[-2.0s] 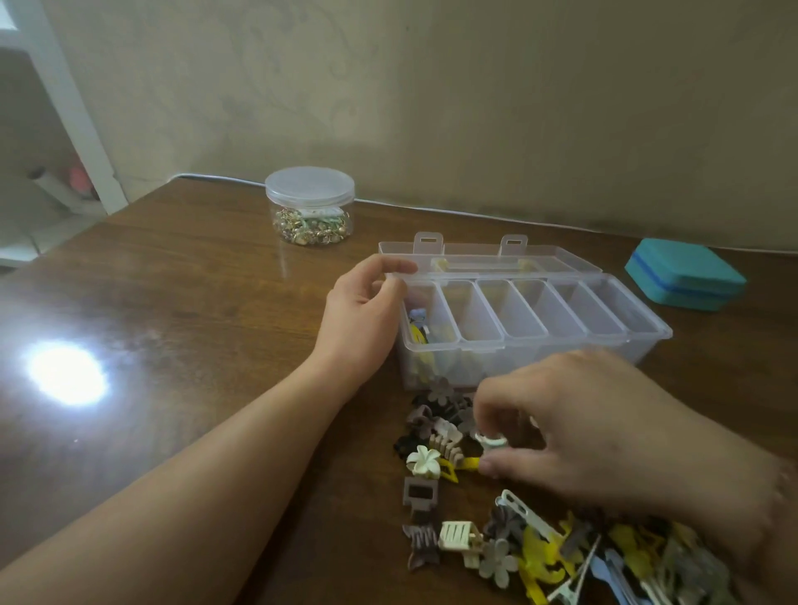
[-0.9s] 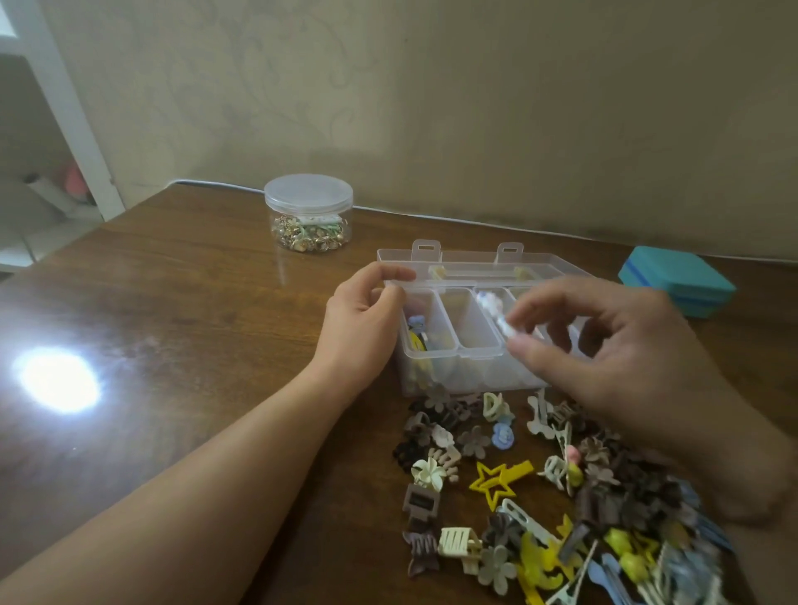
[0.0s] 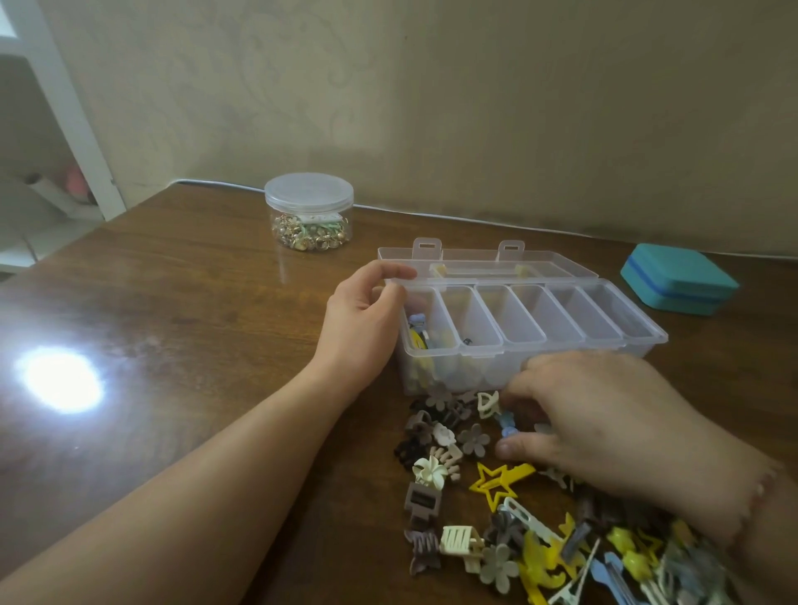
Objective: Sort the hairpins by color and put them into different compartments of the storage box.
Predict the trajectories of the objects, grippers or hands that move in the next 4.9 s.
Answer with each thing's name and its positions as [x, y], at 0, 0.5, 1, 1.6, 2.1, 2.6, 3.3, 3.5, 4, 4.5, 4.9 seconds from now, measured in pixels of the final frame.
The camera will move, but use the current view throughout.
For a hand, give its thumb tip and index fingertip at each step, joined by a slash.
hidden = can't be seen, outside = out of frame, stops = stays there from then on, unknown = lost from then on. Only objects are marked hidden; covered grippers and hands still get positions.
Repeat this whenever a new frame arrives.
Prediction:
yellow star clip with long handle: [500, 480] [500, 480] [500, 480] [500, 480] [500, 480] [500, 482] [461, 332] stops
long white slotted hair clip: [529, 520] [529, 520] [529, 520] [529, 520] [529, 520] [529, 520] [529, 520] [520, 511] [531, 304] hidden hidden
right hand: [474, 444]/[483, 395] [485, 425]/[482, 414] [447, 301]/[445, 297] [451, 452]/[423, 430] [483, 334]/[471, 323] [498, 466]/[496, 455] [515, 492]/[489, 454] [494, 518]/[454, 478] [535, 284]/[538, 273] [559, 520]/[531, 476] [489, 582]/[476, 509]

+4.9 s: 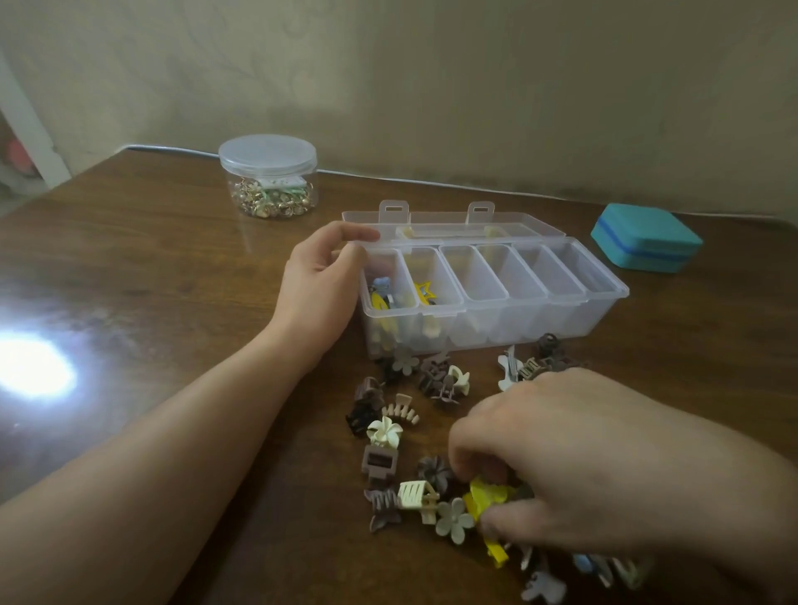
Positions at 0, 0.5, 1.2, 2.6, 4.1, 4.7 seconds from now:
yellow figure hair clip: [486, 498] [473, 300] hidden hidden hidden hidden
pale green fishtail hair clip: [527, 554] [527, 554] [527, 554] [526, 518] hidden hidden
light blue wavy hair clip: [589, 564] [589, 564] [589, 564] [589, 564] [561, 512] [476, 273]
right hand: [443, 528]/[434, 462] [483, 301]/[475, 291] [426, 531]/[442, 510] [504, 521]/[498, 512] [589, 543]/[566, 524] [471, 265]/[461, 245]

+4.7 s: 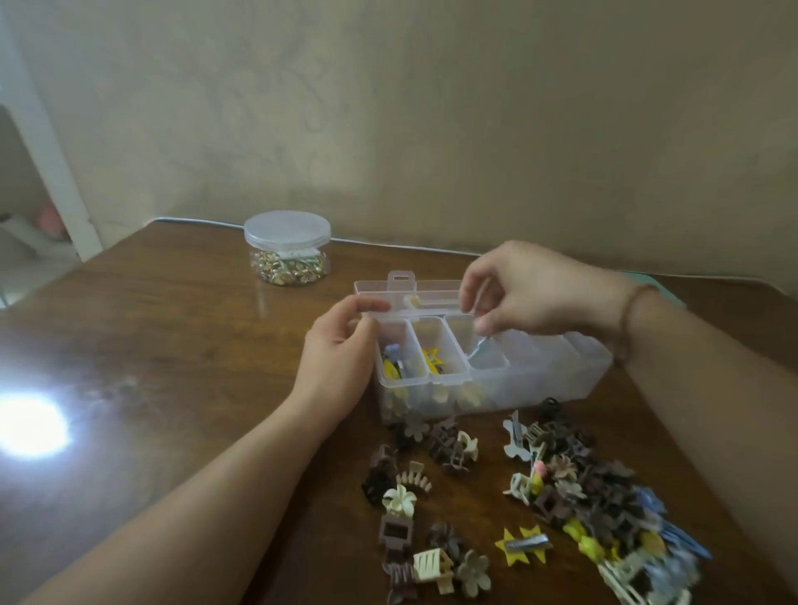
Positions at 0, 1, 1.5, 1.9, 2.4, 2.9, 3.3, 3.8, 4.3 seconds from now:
yellow double-star metal clip: [524, 544] [499, 342] [469, 361] stops
hair clip with two yellow beads: [583, 540] [583, 540] [583, 540] [570, 529] [552, 515] [399, 326] [393, 366] stops
pale green fishtail hair clip: hidden outside outside outside outside outside outside outside [464, 340]
right hand: [475, 335]/[465, 317] [506, 374]/[517, 362] [604, 490]/[577, 450] unknown

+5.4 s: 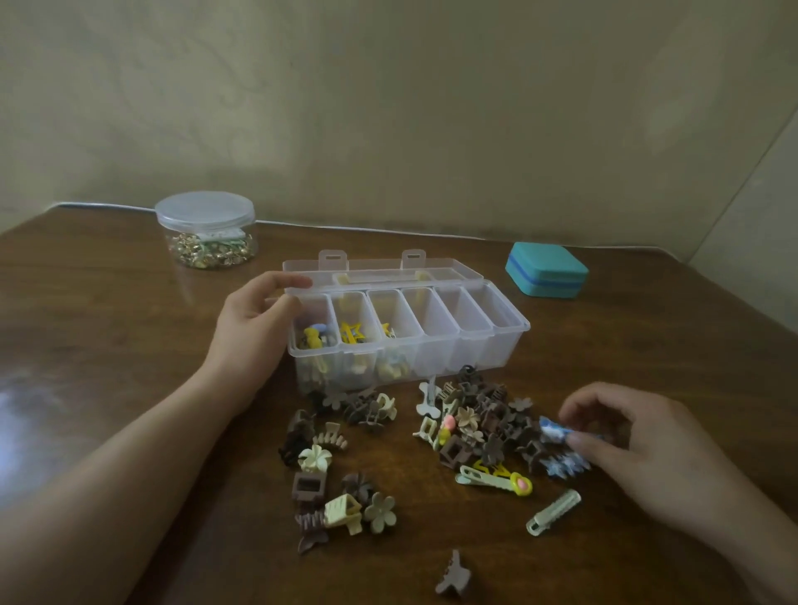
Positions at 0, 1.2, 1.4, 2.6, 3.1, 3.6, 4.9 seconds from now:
pale blue ruffled hair clip: [567, 464] [567, 464] [567, 464] [567, 464] [530, 399] [388, 325] hidden
pale green rectangular hair clip: [554, 513] [554, 513] [554, 513] [554, 513] [554, 513] [554, 513] [334, 293]
right hand: [562, 440]/[557, 431] [548, 430]/[534, 410] [547, 435]/[530, 419] [520, 368]/[499, 352] [546, 429]/[516, 379] [384, 291]/[401, 303] [313, 283]/[338, 312]

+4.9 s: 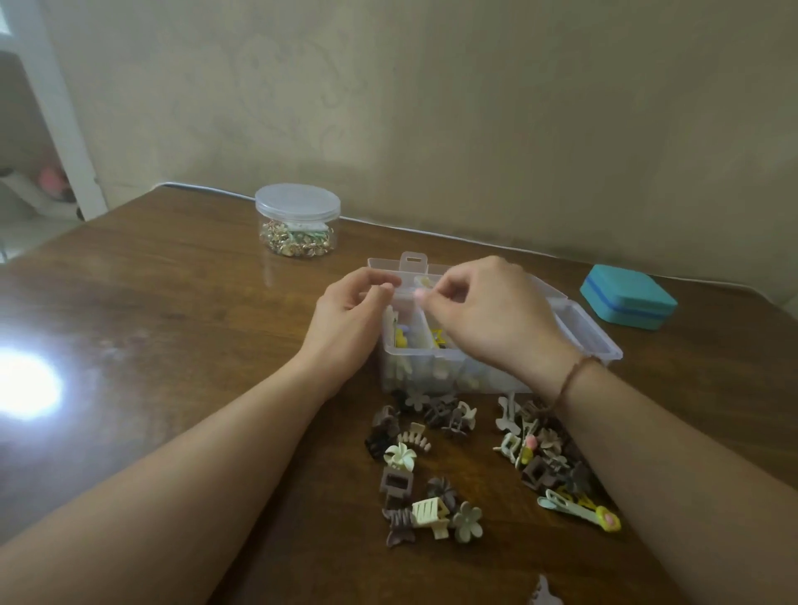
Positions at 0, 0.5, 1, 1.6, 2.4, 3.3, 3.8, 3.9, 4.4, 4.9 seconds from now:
pale green rectangular hair clip: [423, 296] [476, 337] [476, 337] [476, 337] [476, 337] hidden hidden hidden hidden hidden
long clip with yellow-pink flower: [580, 510] [579, 509] [570, 488] [409, 332] stops
white bone-shaped hair clip: [507, 414] [507, 414] [507, 414] [508, 416] [508, 417] [476, 334] stops
hair clip with pink and yellow beads: [529, 448] [529, 448] [529, 448] [529, 448] [529, 448] [529, 448] [529, 448] [534, 476] [459, 303] [450, 318]
left hand: [385, 287]/[403, 283] [383, 295]/[405, 279] [381, 295]/[403, 279] [384, 299]/[403, 283] [393, 310]/[409, 281] stops
right hand: [413, 285]/[431, 316] [558, 523]/[550, 490] [577, 486]/[573, 496] [409, 285]/[412, 288] [507, 396]/[473, 377] [499, 328]/[488, 322] [532, 465]/[481, 435] [524, 460]/[481, 433] [462, 305]/[475, 317] [571, 383]/[568, 374]

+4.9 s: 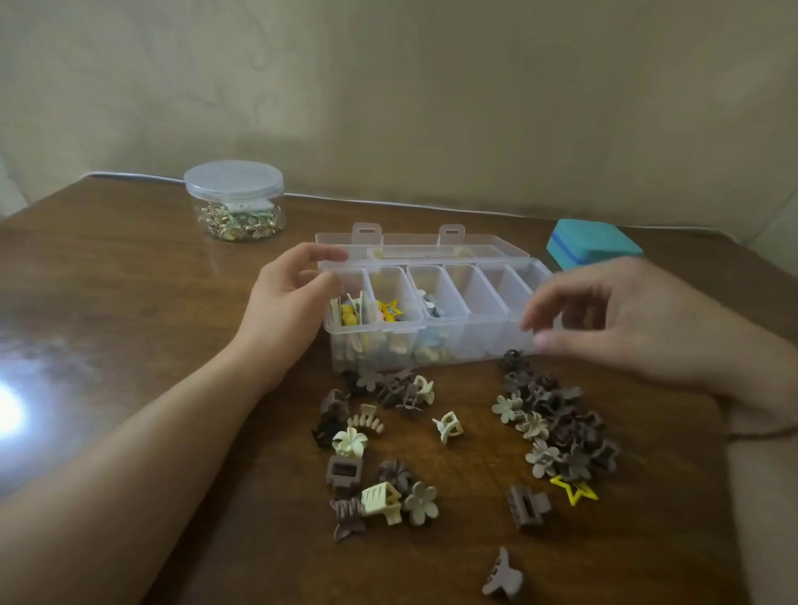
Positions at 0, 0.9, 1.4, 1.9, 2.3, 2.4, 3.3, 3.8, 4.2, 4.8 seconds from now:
hair clip with pink and yellow beads: [390, 287] [379, 314] stops
yellow star outline snap clip: [575, 489] [575, 489] [575, 489] [583, 481] [599, 541] [592, 543] [482, 383] [430, 307] stops
small cream claw clip: [448, 428] [448, 428] [448, 428] [448, 428] [448, 428] [448, 428] [448, 428] [448, 428] [448, 428] [474, 307]
right hand: [525, 343]/[520, 334] [508, 440]/[480, 441] [567, 443]/[543, 440] [615, 546]/[574, 493] [607, 576]/[558, 511] [594, 566]/[549, 522] [506, 315]/[457, 304] [445, 285]/[425, 280] [427, 452]/[401, 406] [477, 304]/[476, 303]

